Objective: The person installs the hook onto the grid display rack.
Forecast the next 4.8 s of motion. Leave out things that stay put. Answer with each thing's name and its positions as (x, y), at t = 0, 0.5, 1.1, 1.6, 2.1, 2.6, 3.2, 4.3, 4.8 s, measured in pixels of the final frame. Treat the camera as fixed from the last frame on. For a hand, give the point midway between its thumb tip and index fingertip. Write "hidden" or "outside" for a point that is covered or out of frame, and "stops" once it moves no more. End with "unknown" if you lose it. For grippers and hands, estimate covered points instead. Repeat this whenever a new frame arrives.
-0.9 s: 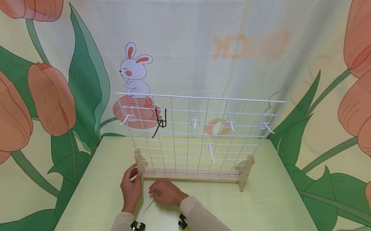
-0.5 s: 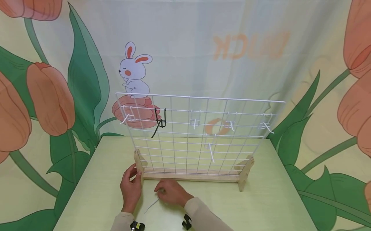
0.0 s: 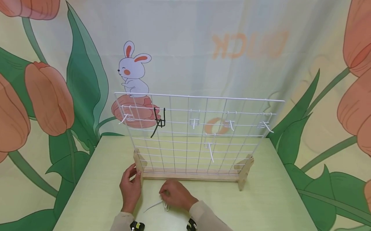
white wire hook: (162, 202) (167, 205) (167, 206) (169, 207) (168, 209) (168, 208) (167, 208) (169, 210) (170, 206)
right hand: (163, 188) (170, 189) (175, 196) (172, 203) (172, 202) (172, 191) (172, 194) (178, 201) (176, 197)

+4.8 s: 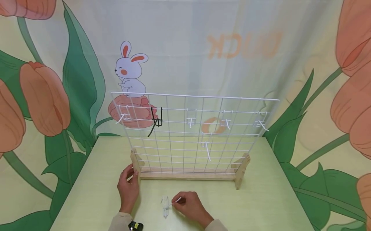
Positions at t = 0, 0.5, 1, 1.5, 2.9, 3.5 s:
white wire hook: (168, 206) (170, 200) (172, 181) (173, 161) (176, 136) (178, 142)
right hand: (174, 196) (174, 188) (174, 175) (174, 161) (174, 144) (173, 150)

